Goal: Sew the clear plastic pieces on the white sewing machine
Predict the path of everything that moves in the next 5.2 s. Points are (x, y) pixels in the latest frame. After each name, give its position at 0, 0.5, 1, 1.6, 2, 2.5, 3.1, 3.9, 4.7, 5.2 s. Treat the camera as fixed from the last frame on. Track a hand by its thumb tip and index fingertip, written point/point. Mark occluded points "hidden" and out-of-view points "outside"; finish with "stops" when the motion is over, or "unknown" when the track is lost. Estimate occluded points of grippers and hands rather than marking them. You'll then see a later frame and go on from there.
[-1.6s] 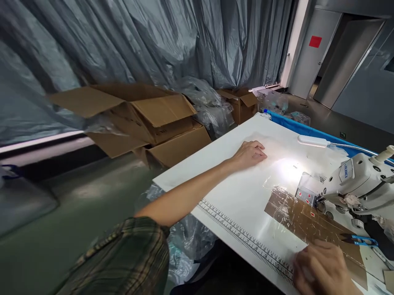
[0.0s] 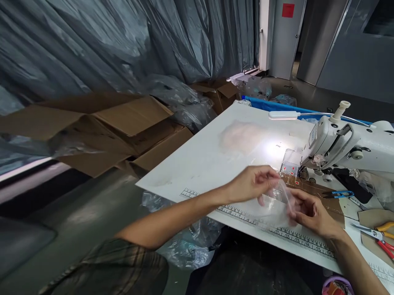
clear plastic piece: (275, 205) (289, 184) (274, 188) (219, 148) hidden hidden hidden hidden hidden hidden
clear plastic piece: hidden hidden hidden hidden (246, 137) (280, 188) (287, 189) (287, 177) (295, 184) (293, 186)
left hand: (278, 185)/(280, 184) (277, 168)/(280, 165) (261, 174)/(260, 175) (232, 136)/(234, 132) (248, 134)/(247, 136) (273, 190)/(275, 188) (286, 189)/(284, 188) (289, 150)/(293, 152) (293, 187)/(291, 186) (293, 187)/(287, 187)
right hand: (291, 210)/(279, 185) (306, 184)/(304, 180) (298, 192)/(292, 188) (294, 196)/(290, 191) (294, 195)/(288, 191) (298, 192)/(291, 188) (287, 203)/(283, 188) (298, 183)/(299, 183) (310, 183)/(305, 183) (298, 188)/(293, 180)

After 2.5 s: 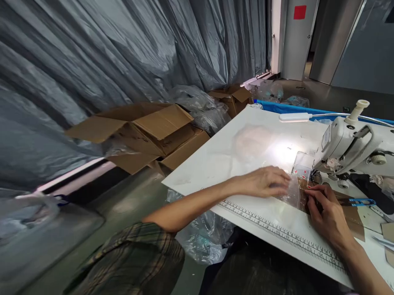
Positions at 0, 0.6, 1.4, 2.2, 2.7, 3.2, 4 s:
clear plastic piece: (291, 192) (298, 193) (299, 181) (307, 189) (306, 190) (305, 190) (307, 193)
left hand: (285, 194)/(286, 191) (297, 193)/(295, 193) (301, 153)/(305, 154) (305, 191)/(303, 191) (305, 191)/(299, 192) (304, 188)/(302, 191) (304, 191)/(301, 193)
right hand: (311, 197)/(303, 192) (299, 209)/(294, 192) (311, 188)/(312, 188) (324, 188)/(318, 188) (311, 193)/(305, 184) (318, 195)/(306, 185) (321, 194)/(311, 185)

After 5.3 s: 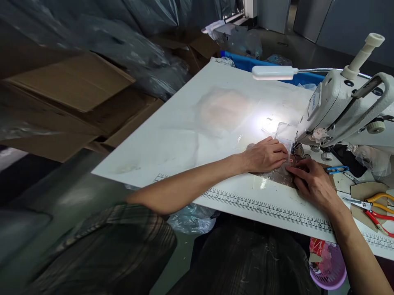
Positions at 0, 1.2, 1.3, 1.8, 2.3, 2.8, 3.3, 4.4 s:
clear plastic piece: (283, 166) (286, 157) (286, 157) (286, 156) (287, 154) (289, 156) (289, 156) (288, 148)
left hand: (285, 158)/(285, 158) (286, 155)/(290, 153) (286, 156)/(290, 153) (287, 155)/(290, 153) (288, 156)/(288, 152) (285, 165)/(284, 167) (284, 166)/(282, 170) (283, 169)/(284, 161)
right hand: (296, 174)/(285, 168) (294, 173)/(287, 162) (294, 172)/(287, 162) (293, 171)/(287, 162) (295, 169)/(288, 161) (297, 168)/(288, 162) (297, 169)/(288, 161) (294, 166)/(290, 155)

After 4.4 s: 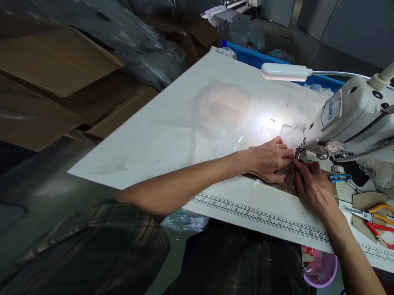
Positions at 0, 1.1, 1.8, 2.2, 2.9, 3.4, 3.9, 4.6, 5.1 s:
clear plastic piece: (291, 153) (291, 143) (294, 134) (254, 103) hidden hidden hidden hidden hidden
clear plastic piece: hidden hidden hidden hidden hidden (228, 111) (271, 173) (276, 174) (282, 229)
left hand: (285, 176)/(286, 166) (290, 169)/(293, 155) (288, 137)/(295, 137) (256, 105)/(264, 104) (206, 116)/(210, 105) (232, 112)/(232, 117) (272, 193)/(271, 190) (269, 159)/(268, 159) (310, 203)/(301, 201)
right hand: (297, 173)/(293, 160) (309, 178)/(306, 169) (308, 180)/(303, 170) (306, 184)/(303, 171) (304, 183)/(301, 172) (305, 183)/(302, 172) (307, 183)/(303, 172) (295, 195)/(288, 187) (311, 185)/(290, 163)

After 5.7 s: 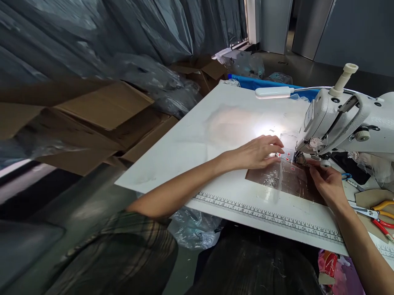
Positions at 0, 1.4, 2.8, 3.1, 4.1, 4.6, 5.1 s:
clear plastic piece: (288, 170) (280, 162) (288, 173) (288, 174) (286, 169) (289, 170) (290, 164)
left hand: (279, 159)/(282, 156) (291, 148)/(292, 143) (285, 177)/(283, 179) (284, 177)/(283, 179) (285, 176)/(286, 166) (288, 172)/(289, 162) (289, 166)/(293, 159)
right hand: (309, 165)/(305, 161) (291, 170)/(290, 164) (301, 175)/(289, 169) (299, 177)/(288, 169) (298, 183)/(286, 177) (297, 183)/(286, 177) (298, 179)/(288, 171)

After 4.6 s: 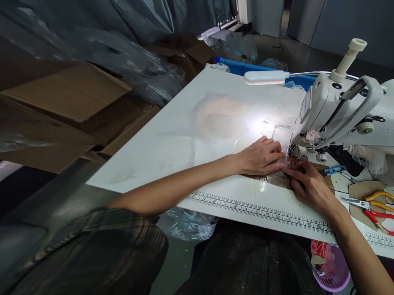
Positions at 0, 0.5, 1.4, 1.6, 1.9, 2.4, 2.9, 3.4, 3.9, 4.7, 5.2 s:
clear plastic piece: (284, 165) (285, 158) (285, 157) (285, 159) (286, 159) (284, 155) (284, 150) (284, 146) (283, 141) (285, 135) (296, 104)
left hand: (283, 167)/(284, 156) (284, 160)/(288, 152) (284, 161)/(286, 156) (279, 168)/(282, 170) (278, 170)/(281, 172) (278, 172)/(281, 172) (277, 170)/(282, 165) (279, 169)/(284, 160) (282, 170)/(284, 155) (283, 148)/(287, 148) (298, 112)/(294, 111)
right hand: (292, 177)/(281, 171) (293, 173)/(283, 165) (294, 171)/(284, 165) (295, 171)/(284, 165) (295, 171)/(284, 166) (295, 171)/(284, 164) (293, 167)/(286, 157) (292, 167)/(287, 157) (306, 150)/(299, 160) (299, 174)/(296, 162) (297, 175)/(293, 161)

